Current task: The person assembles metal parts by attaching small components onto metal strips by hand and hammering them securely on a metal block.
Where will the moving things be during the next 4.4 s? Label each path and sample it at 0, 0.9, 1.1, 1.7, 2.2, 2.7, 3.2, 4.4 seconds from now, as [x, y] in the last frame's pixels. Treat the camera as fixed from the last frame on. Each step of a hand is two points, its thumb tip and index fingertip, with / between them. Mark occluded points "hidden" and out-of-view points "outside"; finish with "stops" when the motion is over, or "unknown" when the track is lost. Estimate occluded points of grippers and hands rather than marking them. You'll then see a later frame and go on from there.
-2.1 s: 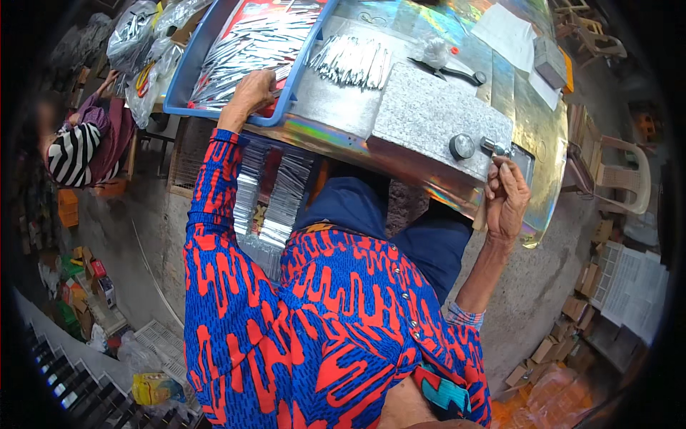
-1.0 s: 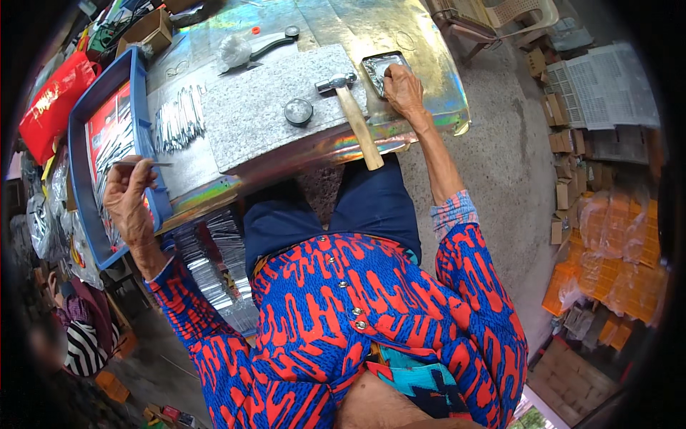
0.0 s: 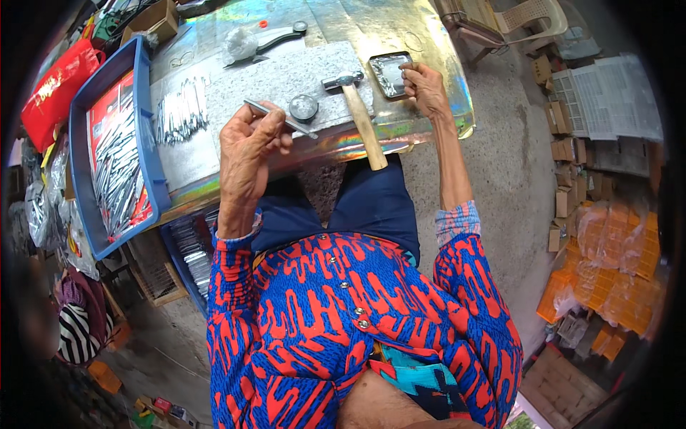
thin silver metal strip: [281, 119] [317, 133] [317, 134] [320, 129] [308, 145] [273, 120] [282, 92] [306, 86]
left hand: [280, 111]/[280, 110] [323, 131]/[325, 136] [325, 136]/[323, 135] [320, 139]/[313, 142] [305, 126]/[317, 122] [298, 121]/[299, 115] [292, 97]/[296, 93] [306, 94]/[303, 92]
right hand: [406, 71]/[403, 71] [324, 94]/[318, 98] [323, 102]/[319, 105] [322, 115]/[326, 116] [339, 106]/[334, 109] [318, 118]/[316, 120] [313, 117]/[306, 107] [328, 82]/[318, 78]

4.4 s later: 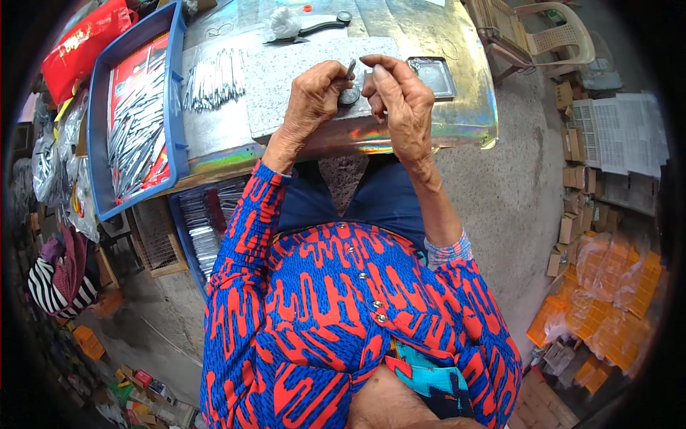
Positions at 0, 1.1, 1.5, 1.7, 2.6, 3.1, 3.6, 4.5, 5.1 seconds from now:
hammer with wooden handle: hidden [399, 108] [459, 92] [408, 100] [397, 111] stops
thin silver metal strip: [349, 73] [354, 96] [351, 96] [355, 95] [337, 55] [360, 84] [335, 87] hidden hidden
left hand: [348, 81]/[345, 78] [346, 81]/[348, 80] [344, 82]/[347, 80] [346, 80]/[350, 77] [328, 70]/[333, 71] [356, 101]/[354, 112] [322, 122]/[326, 125] [196, 82]/[193, 81] [174, 145]/[172, 145]
right hand: [378, 71]/[366, 66] [408, 121]/[400, 126] [439, 124]/[446, 105] [414, 123]/[419, 117] [411, 100]/[407, 98] [396, 66]/[369, 72] [363, 59]/[336, 77] [397, 98]/[385, 91] [426, 101]/[417, 93]

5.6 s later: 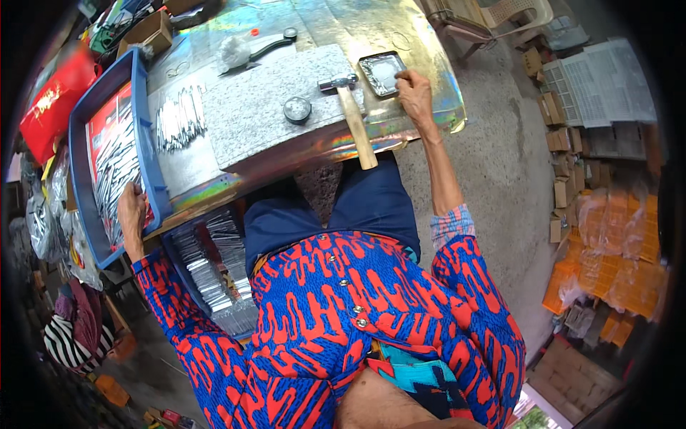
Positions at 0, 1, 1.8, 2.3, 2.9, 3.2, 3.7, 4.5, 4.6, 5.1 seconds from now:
thin silver metal strip: hidden [237, 135] [279, 101] [273, 110] [281, 114] [279, 115] [267, 117] [269, 79] [270, 80] [274, 83]
left hand: [140, 193]/[136, 196] [227, 126]/[235, 128] [278, 98]/[285, 103] [273, 105]/[281, 106] [278, 109]/[286, 110] [278, 110]/[285, 111] [277, 110]/[273, 110] [282, 84]/[286, 87] [282, 85]/[285, 88] [287, 88]/[290, 90]
right hand: [400, 78]/[398, 75] [388, 70]/[394, 70] [333, 91]/[329, 92] [308, 105]/[309, 103] [314, 104]/[316, 107] [312, 106]/[314, 108] [307, 108]/[312, 111] [316, 118]/[311, 106] [322, 119]/[317, 107] [330, 127]/[326, 115]

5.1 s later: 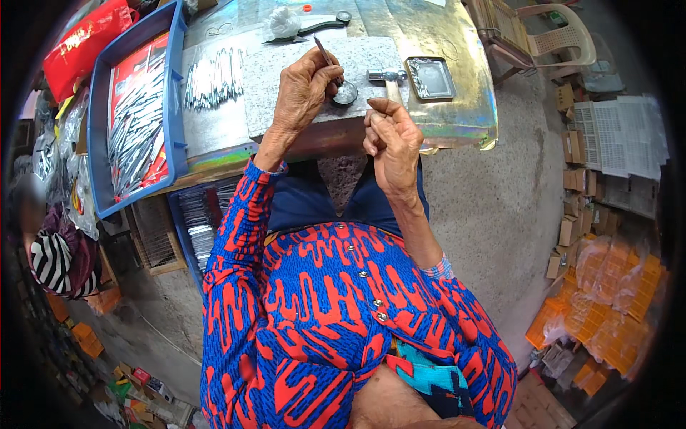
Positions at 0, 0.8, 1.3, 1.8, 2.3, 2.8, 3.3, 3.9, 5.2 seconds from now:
hammer with wooden handle: [396, 99] [396, 99] [396, 99] [396, 99] [390, 109] [394, 85] [409, 92] [392, 107] [396, 110]
thin silver metal strip: [327, 59] hidden hidden [340, 92] [336, 101] [342, 95] [346, 90] [339, 74] hidden
left hand: [339, 67]/[341, 70] [338, 89]/[342, 85] [341, 86]/[339, 87] [338, 80]/[336, 82] [333, 83]/[335, 85] [341, 80]/[342, 82] [344, 81]/[342, 81] [340, 68]/[338, 71] [305, 92]/[305, 98]
right hand: [376, 116]/[373, 103] [372, 83]/[363, 68] [350, 80]/[345, 85] [349, 108]/[357, 95] [390, 135]/[394, 135] [402, 119]/[406, 119] [414, 126]/[424, 127] [401, 117]/[393, 134] [371, 41]/[344, 52]

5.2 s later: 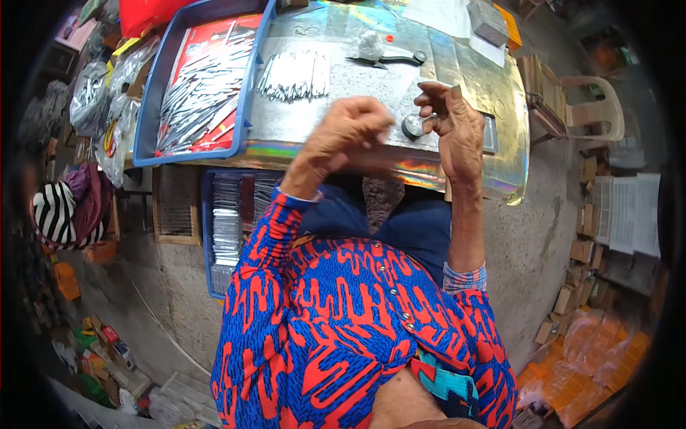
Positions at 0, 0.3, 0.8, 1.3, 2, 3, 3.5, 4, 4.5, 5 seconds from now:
thin silver metal strip: hidden hidden hidden hidden hidden hidden hidden [324, 90] [386, 107] [377, 103]
left hand: [386, 117]/[383, 122] [278, 75]/[277, 77] [271, 76]/[266, 75] [261, 84]/[259, 81] [189, 122]/[187, 120] [220, 135]/[220, 131] [200, 131]/[200, 128] [338, 95]/[339, 94] [383, 103]/[388, 106] [392, 108]/[388, 105]
right hand: [452, 90]/[426, 93] [490, 122]/[481, 116] [479, 140]/[477, 137] [475, 138]/[477, 139] [479, 124]/[478, 129] [479, 125]/[477, 124] [482, 124]/[480, 122] [433, 121]/[425, 114] [413, 125]/[412, 113] [415, 128]/[417, 118]

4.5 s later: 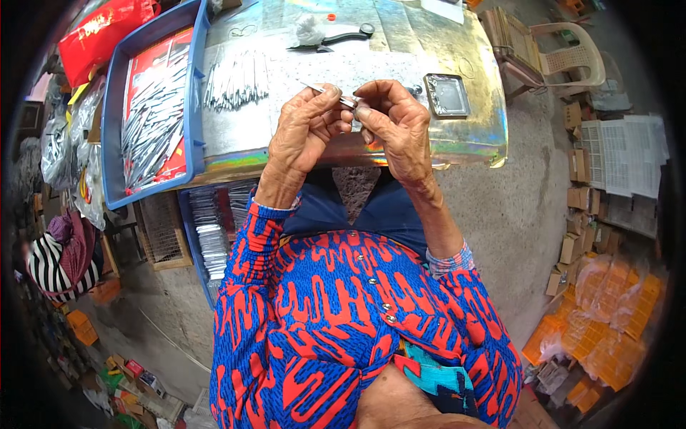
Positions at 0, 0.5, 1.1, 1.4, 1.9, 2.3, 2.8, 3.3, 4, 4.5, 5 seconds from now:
hammer with wooden handle: [414, 127] [414, 127] [414, 127] [414, 127] [414, 127] [414, 127] [414, 127] [413, 126] [413, 125] [463, 113] [423, 124]
thin silver metal strip: [330, 94] [320, 92] [322, 100] [326, 98] [347, 73] [348, 72] [373, 81] [369, 92] [373, 109] [376, 110] [372, 103]
left hand: [327, 91]/[334, 93] [336, 94]/[334, 92] [338, 103]/[336, 100] [342, 102]/[339, 102] [357, 79]/[357, 82] [359, 79]/[360, 80] [371, 90]/[365, 89] [369, 95]/[367, 94] stops
right hand: [362, 108]/[359, 95] [366, 110]/[366, 99] [363, 117]/[365, 106] [364, 117]/[367, 107] [398, 123]/[401, 108] [407, 127]/[409, 113] [405, 114]/[406, 101] [386, 80]/[378, 91] [417, 136]/[413, 141] [439, 133]/[446, 120] [426, 129]/[419, 146]

